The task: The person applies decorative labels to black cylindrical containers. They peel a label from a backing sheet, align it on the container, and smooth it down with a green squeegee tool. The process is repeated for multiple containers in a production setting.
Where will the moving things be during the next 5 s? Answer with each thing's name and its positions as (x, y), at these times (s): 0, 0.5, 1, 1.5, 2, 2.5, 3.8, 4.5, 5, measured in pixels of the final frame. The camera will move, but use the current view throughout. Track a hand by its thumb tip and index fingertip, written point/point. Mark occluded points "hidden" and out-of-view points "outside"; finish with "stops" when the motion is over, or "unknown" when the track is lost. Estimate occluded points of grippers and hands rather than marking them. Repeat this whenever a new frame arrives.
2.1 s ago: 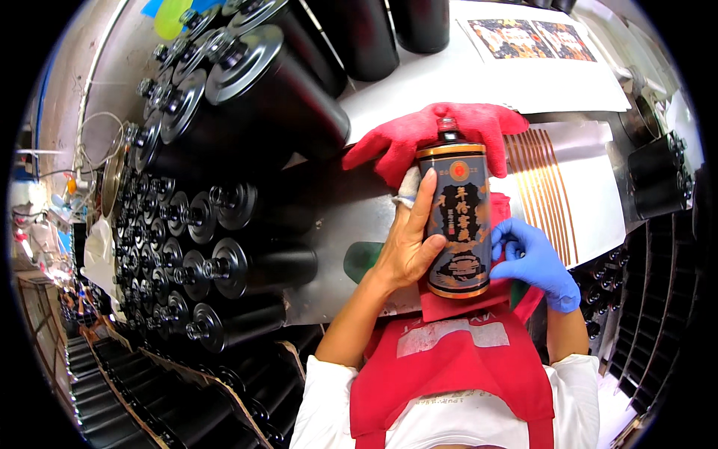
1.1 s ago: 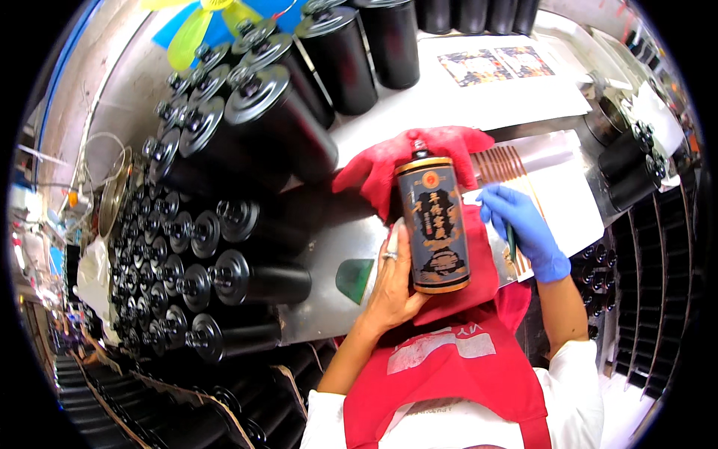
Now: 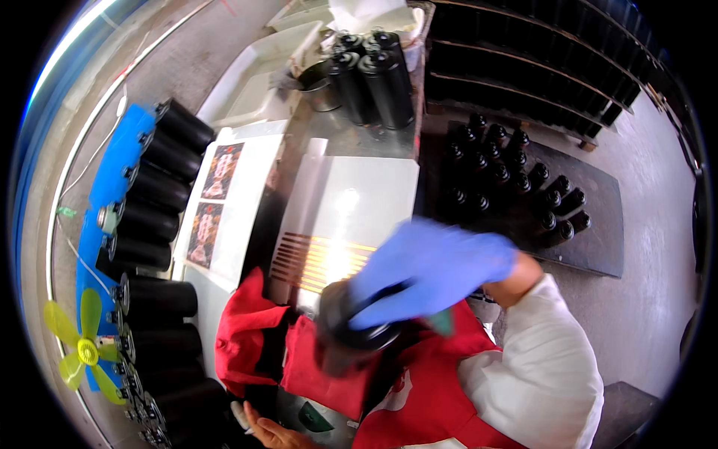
black bottle: (357, 329) (526, 217) hidden hidden hidden hidden hidden hidden hidden
black bottle: hidden hidden hidden (494, 209) (330, 345) (288, 367) (287, 364) (268, 373) (268, 373)
decorative label: (204, 235) (204, 235) (204, 235) (204, 235) (204, 235) (209, 230) (261, 240) (289, 374) (287, 369)
green squeegee: (439, 321) (529, 229) (503, 226) (514, 224) (416, 237) (264, 252) (307, 252) (306, 343) (292, 335)
left hand: (265, 421)/(249, 402) (244, 442)/outside (250, 423)/(229, 438) (273, 402)/(244, 396) (370, 387)/(316, 312) (298, 371)/(280, 358) (292, 365)/(263, 360) (269, 383)/(267, 379) (256, 373)/(255, 374)
right hand: (367, 315)/(361, 306) (529, 206)/(533, 211) (498, 204)/(501, 197) (495, 203)/(493, 197) (307, 284)/(289, 291) (225, 252)/(227, 242) (262, 226)/(253, 216) (268, 349)/(268, 342) (257, 339)/(262, 335)

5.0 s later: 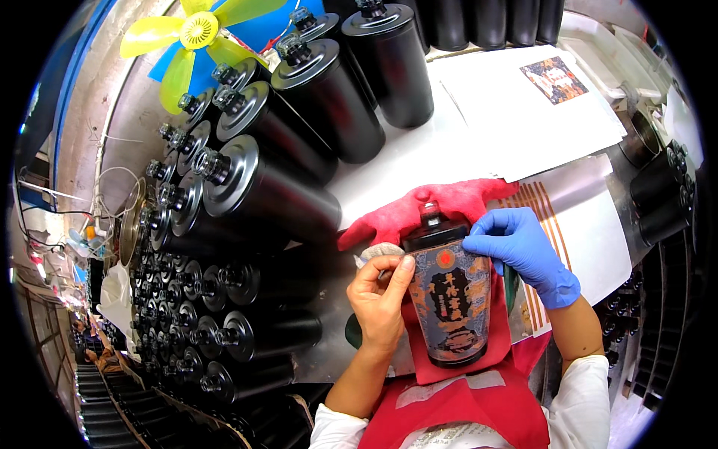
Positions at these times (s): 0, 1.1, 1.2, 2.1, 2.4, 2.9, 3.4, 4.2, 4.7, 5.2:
green squeegee: (510, 287) (506, 319) (506, 318) (519, 356) (516, 361) (504, 358) (524, 288) (480, 359) (492, 270) (469, 303)
green squeegee: (353, 331) (353, 331) (353, 331) (353, 331) (353, 331) (353, 331) (353, 331) (390, 331) (403, 284) (424, 307)
left hand: (409, 262)/(404, 261) (452, 302)/(411, 248) (453, 300)/(411, 246) (435, 310)/(400, 253) (440, 317)/(411, 258) (424, 315)/(398, 256) (408, 326)/(375, 276) (396, 313)/(377, 299) (400, 268)/(390, 260) (420, 298)/(401, 287)
right hand: (467, 243)/(472, 243) (474, 277)/(483, 276) (475, 274)/(482, 275) (486, 324)/(488, 321) (483, 326)/(488, 328) (484, 327)/(500, 269) (532, 274)/(528, 251) (476, 363)/(477, 340) (494, 257)/(494, 232) (480, 297)/(488, 263)

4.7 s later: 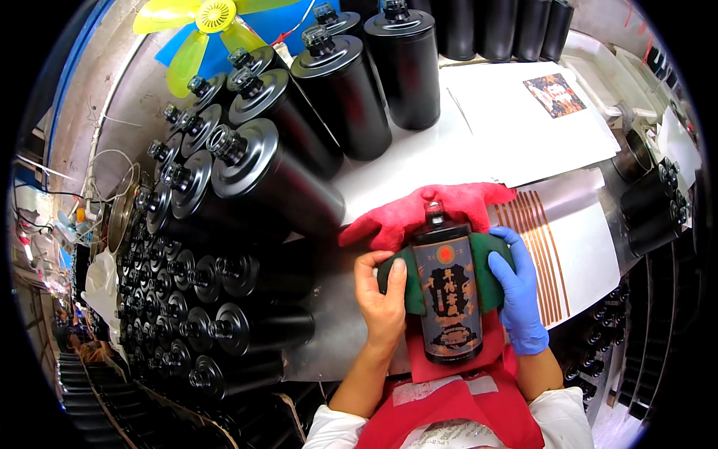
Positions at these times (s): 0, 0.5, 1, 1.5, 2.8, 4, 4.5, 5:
decorative label: (449, 296) (449, 296) (449, 296) (449, 296) (453, 292) (461, 297) (466, 278) (455, 291)
green squeegee: (489, 269) (469, 299) (496, 287) (498, 299) (451, 388) (461, 220) (431, 292) (448, 375)
green squeegee: (404, 280) (425, 302) (397, 305) (411, 319) (366, 328) stops
left hand: (401, 264)/(391, 256) (422, 293)/(403, 282) (394, 295)/(381, 287) (404, 309)/(390, 299) (445, 341)/(424, 298) (448, 345)/(428, 304) (451, 349)/(429, 313) (438, 344)/(420, 316)
right hand: (492, 256)/(492, 233) (480, 293)/(488, 260) (498, 280)/(504, 257) (499, 292)/(511, 264) (471, 391)/(459, 389) (469, 243)/(455, 225) (458, 318)/(431, 305) (467, 386)/(453, 378)

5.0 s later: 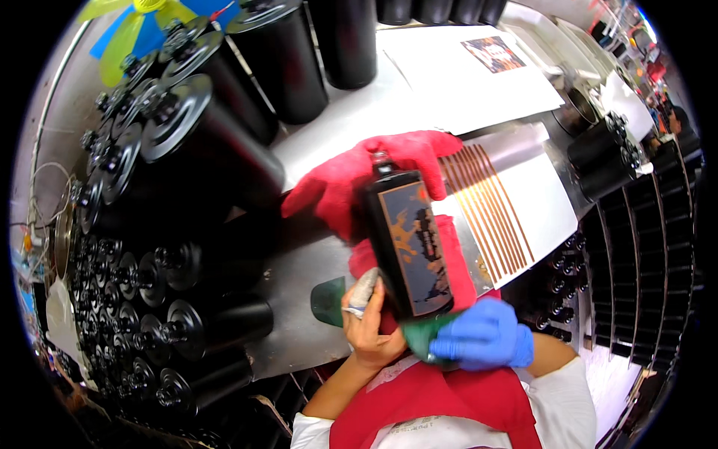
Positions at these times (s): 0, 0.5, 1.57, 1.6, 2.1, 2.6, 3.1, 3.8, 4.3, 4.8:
black bottle: (406, 244) (401, 246) (407, 237) (407, 237) (407, 237) (407, 237) (407, 237) (408, 234) (406, 229) (407, 241)
decorative label: (415, 248) (405, 248) (412, 241) (412, 241) (412, 241) (412, 241) (412, 241) (414, 235) (399, 222) (405, 244)
green squeegee: (427, 338) hidden (628, 285) (636, 292) (573, 200) (543, 183) (530, 184) (520, 185) (513, 185) (511, 194)
gold decal strip: (512, 202) (512, 202) (544, 272) (540, 284) (462, 207) (434, 188) (430, 191) (426, 187) (424, 182) (408, 190)
left hand: (407, 309)/(382, 280) (422, 323)/(361, 267) (446, 302)/(442, 228) (468, 297)/(474, 215) (381, 240)/(385, 237) (357, 206)/(356, 203) (350, 205)/(348, 207) (401, 240)/(340, 206) (444, 241)/(414, 176) (426, 256)/(336, 196)
right hand: (450, 346)/(435, 339) (537, 255)/(532, 263) (589, 279)/(588, 253) (590, 286)/(591, 256) (539, 166)/(541, 168) (506, 150)/(510, 155) (494, 154)/(498, 159) (484, 153)/(488, 160) (479, 152)/(482, 160) (469, 163)/(470, 169)

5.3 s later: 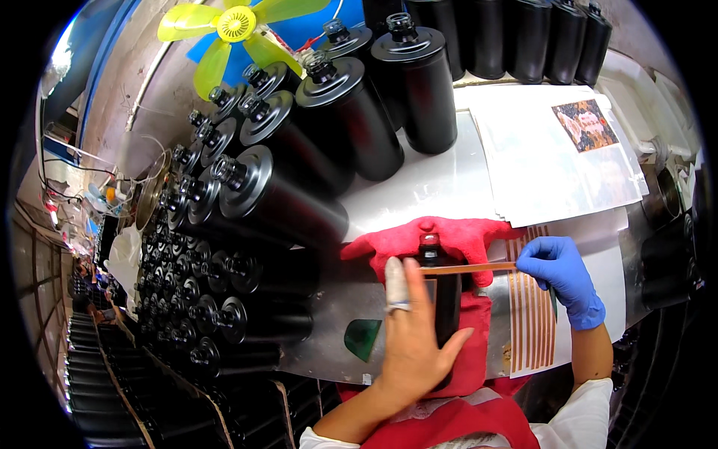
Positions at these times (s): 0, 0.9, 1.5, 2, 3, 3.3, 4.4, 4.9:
decorative label: (430, 303) hidden hidden hidden (451, 329) (450, 330) (452, 319) (451, 315)
green squeegee: (553, 303) (531, 313) (524, 304) (512, 314) hidden hidden (521, 306) (529, 305)
gold decal strip: (462, 268) (436, 277) (459, 270) (430, 275) (430, 273) (430, 275) (430, 272) (418, 270)
left hand: (458, 328)/(409, 262) (442, 334)/(380, 269) (461, 328)/(429, 267) (441, 336)/(391, 278) (417, 315)/(373, 264) (423, 278)/(379, 233) (448, 330)/(381, 270) (466, 335)/(478, 286)
right hand: (519, 262)/(521, 266) (487, 275)/(488, 277) (477, 260)/(479, 267) (464, 271)/(464, 276) (456, 296)/(456, 296) (453, 297)/(456, 297) (518, 262)/(508, 260) (524, 293)/(534, 253)

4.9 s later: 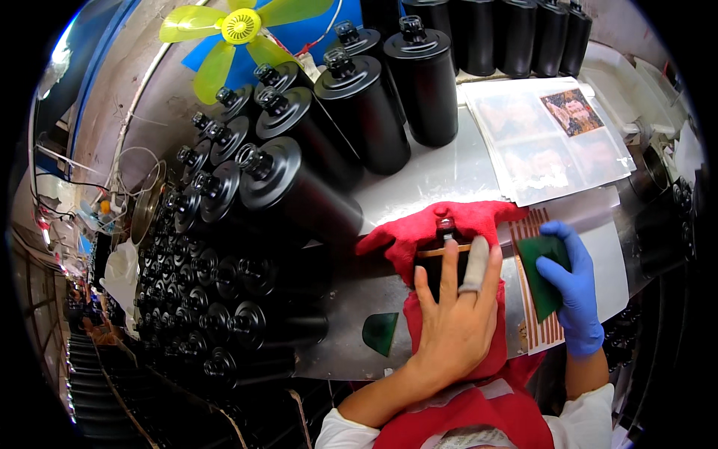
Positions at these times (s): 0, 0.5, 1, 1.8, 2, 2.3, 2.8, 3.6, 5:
decorative label: (473, 293) (470, 292) (453, 305) stops
green squeegee: (544, 274) (512, 270) (549, 324) (590, 405) (578, 442) (602, 388) (556, 331) (588, 407) hidden
gold decal strip: (440, 251) (451, 246) stops
gold decal strip: (550, 279) (550, 279) (550, 279) (550, 279) (550, 279) (550, 279) (536, 285) (552, 378) (466, 363)
left hand: (489, 311)/(497, 260) (462, 364)/(481, 348) (446, 354)/(423, 315) (509, 410)/(523, 373) (557, 407)/(579, 364) (453, 399)/(478, 374) (444, 394)/(449, 375) (518, 374)/(522, 390) (430, 366)/(430, 363)
right hand: (539, 263)/(543, 227) (520, 261)/(524, 238) (570, 329)/(563, 338) (591, 367)/(582, 364) (561, 420)/(565, 411) (599, 349)/(598, 354) (551, 296)/(555, 289) (570, 400)/(567, 396) (481, 365)/(489, 362)

